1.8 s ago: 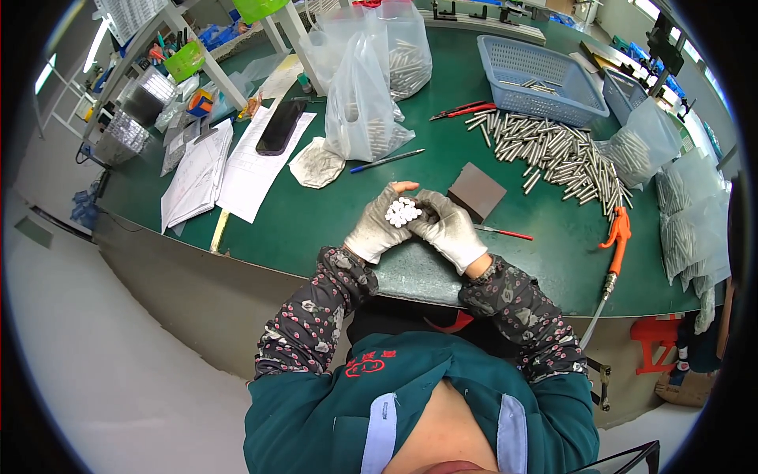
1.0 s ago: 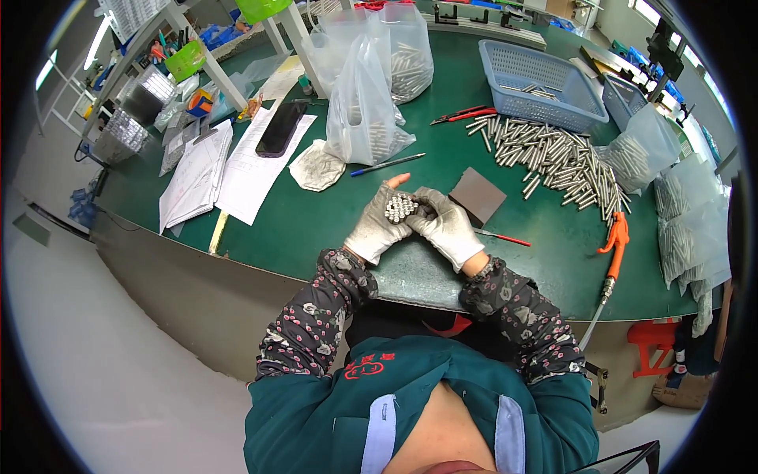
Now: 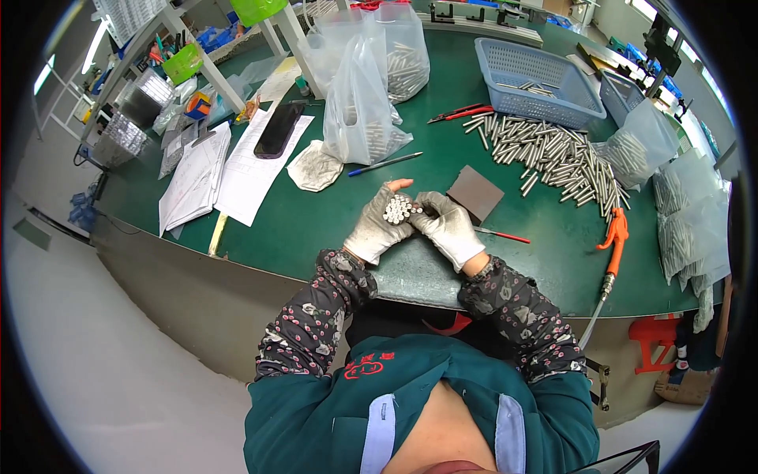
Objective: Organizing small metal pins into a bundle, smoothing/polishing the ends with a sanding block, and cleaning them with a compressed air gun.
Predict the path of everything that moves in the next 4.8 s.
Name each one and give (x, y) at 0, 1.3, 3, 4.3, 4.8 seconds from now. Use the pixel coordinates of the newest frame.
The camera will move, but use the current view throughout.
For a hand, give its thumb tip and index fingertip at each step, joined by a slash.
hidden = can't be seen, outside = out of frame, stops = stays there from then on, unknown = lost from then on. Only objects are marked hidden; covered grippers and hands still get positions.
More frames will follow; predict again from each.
left hand: (414, 231)/(410, 184) (411, 230)/(407, 203) (411, 230)/(409, 202) (411, 235)/(380, 161) (413, 231)/(377, 160)

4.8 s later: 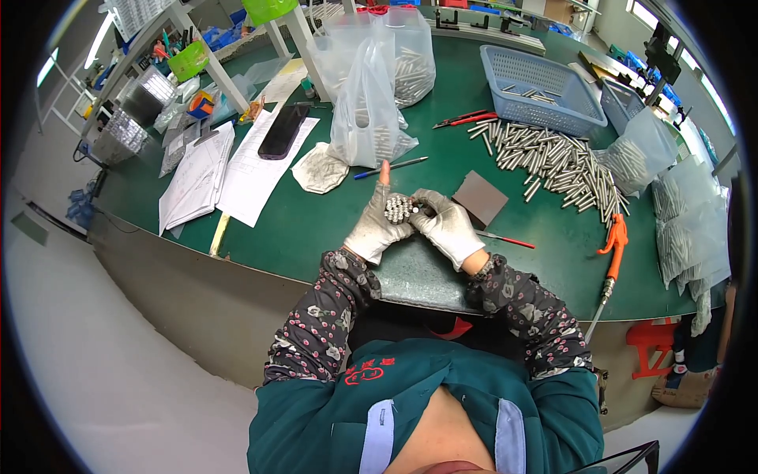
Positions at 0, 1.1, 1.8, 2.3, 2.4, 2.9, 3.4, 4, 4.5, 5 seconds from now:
brown sanding block: (481, 198) (481, 198) (481, 198) (471, 193) (472, 196) (430, 173) (475, 180) (484, 177) stops
left hand: (417, 234)/(383, 163) (416, 235)/(394, 166) (417, 235)/(396, 167) (417, 235)/(406, 173) (417, 233)/(407, 173) (421, 233)/(414, 183) (418, 235)/(412, 177) (417, 238)/(402, 170) unknown
right hand: (413, 216)/(416, 195) (412, 220)/(416, 200) (412, 223)/(416, 200) (459, 209)/(475, 167) (468, 215)/(477, 173) (431, 195)/(420, 155) (470, 198)/(476, 160) (461, 227)/(460, 210) (478, 204)/(485, 172) (482, 198)/(482, 168)

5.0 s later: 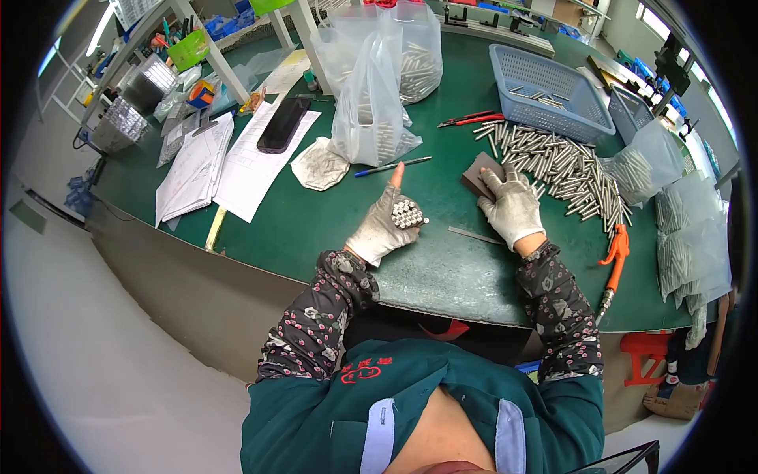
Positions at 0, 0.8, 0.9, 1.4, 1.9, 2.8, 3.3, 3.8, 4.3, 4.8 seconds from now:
bundle of metal pins: (407, 214) (412, 213) (407, 218) (411, 210) (409, 212) (402, 208) (383, 195) (326, 138) (395, 166) (406, 237)
brown sanding block: (484, 177) (443, 173) (422, 191) (463, 179) (466, 187) stops
left hand: (417, 237)/(398, 164) (424, 233)/(400, 163) (417, 230)/(395, 159) (417, 231)/(400, 160) (423, 233)/(399, 163) (421, 237)/(393, 161) (390, 186)/(379, 175) (330, 125)/(323, 106) (422, 175)/(408, 128) (427, 242)/(399, 187)
right hand: (485, 202)/(486, 171) (451, 194)/(448, 172) (433, 219)/(424, 200) (466, 206)/(468, 176) (422, 230)/(425, 196) (415, 218)/(417, 205) (428, 161)/(422, 139) (414, 101)/(404, 85) (441, 138)/(443, 126) (379, 246)/(406, 213)

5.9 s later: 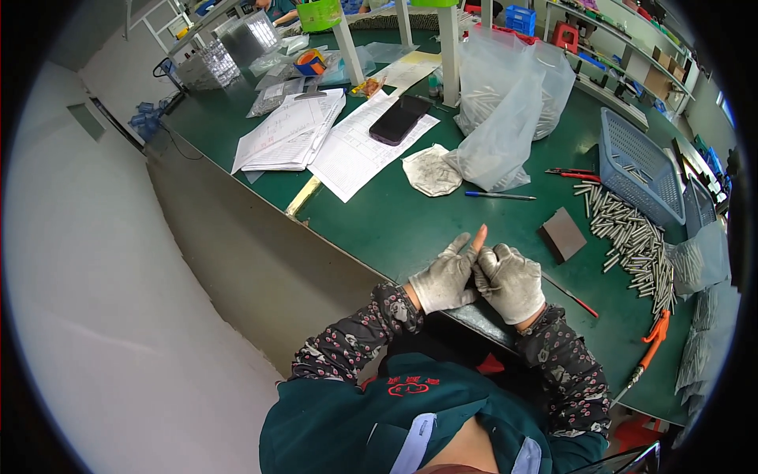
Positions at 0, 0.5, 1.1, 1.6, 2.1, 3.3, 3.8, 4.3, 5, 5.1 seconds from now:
left hand: (474, 292)/(479, 223) (460, 280)/(468, 232) (466, 394)/(461, 340) (461, 376)/(451, 339) unknown
right hand: (480, 271)/(486, 260) (493, 261)/(499, 255) (451, 343)/(442, 345) (448, 345)/(434, 343) (444, 343)/(436, 341) (450, 342)/(434, 344) (449, 354)/(445, 348) (447, 355)/(443, 348) (451, 344)/(443, 343) (453, 342)/(444, 341)

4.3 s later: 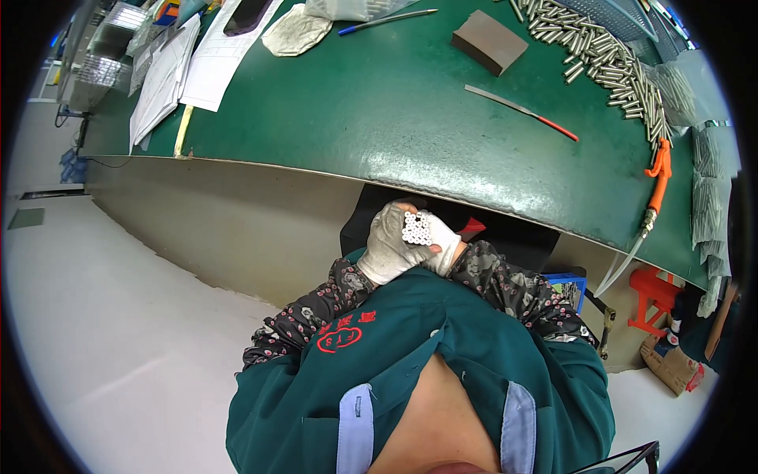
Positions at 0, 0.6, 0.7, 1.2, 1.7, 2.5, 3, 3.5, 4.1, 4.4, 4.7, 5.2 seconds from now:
bundle of metal pins: (417, 229) (412, 226) (413, 223) (407, 220) (417, 240) (386, 214) (391, 219) (399, 225) stops
orange compressed air gun: (660, 169) (660, 169) (660, 169) (660, 169) (660, 169) (662, 167) (682, 189) (573, 286) (492, 263) (488, 255) (485, 259) (491, 247)
left hand: (441, 254)/(411, 212) (441, 257)/(418, 206) (443, 249)/(420, 205) (417, 211)/(402, 191) (429, 246)/(427, 224) (399, 222)/(393, 205) (402, 226)/(397, 210) (407, 236)/(406, 215) (407, 241)/(409, 221) (406, 240)/(408, 221) (406, 241)/(408, 223) (406, 242)/(406, 228)
right hand: (404, 228)/(396, 222) (409, 213)/(398, 215) (411, 211)/(399, 213) (421, 207)/(401, 211) (427, 201)/(405, 205) (649, 206)/(643, 199) (674, 211)/(668, 197) (556, 307)/(541, 298) (495, 283)/(513, 268) (490, 276)/(511, 262) (488, 277)/(510, 264) (492, 271)/(512, 258)

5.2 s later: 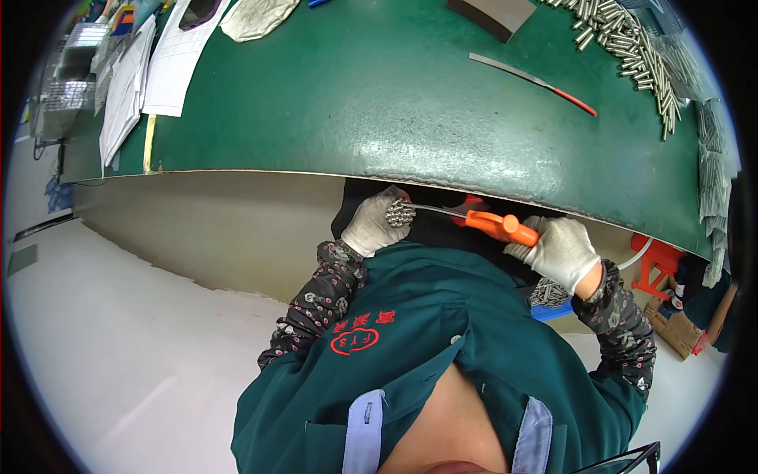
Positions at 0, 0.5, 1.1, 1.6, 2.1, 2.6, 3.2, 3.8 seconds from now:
orange compressed air gun: (501, 228) (499, 241) (501, 234) (502, 244) (503, 250) (507, 238) (492, 242) (699, 149)
left hand: (408, 226)/(407, 212) (409, 228)/(406, 215) (408, 226)/(405, 208) (406, 226)/(405, 207) (404, 225)/(403, 206) (405, 229)/(401, 207) (408, 228)/(405, 211) (400, 220)/(395, 200)
right hand: (505, 256)/(524, 238) (506, 262)/(526, 246) (509, 252)/(528, 238) (505, 270)/(523, 256) (506, 275)/(526, 261) (511, 260)/(531, 245) (501, 263)/(520, 244) (697, 169)/(687, 170)

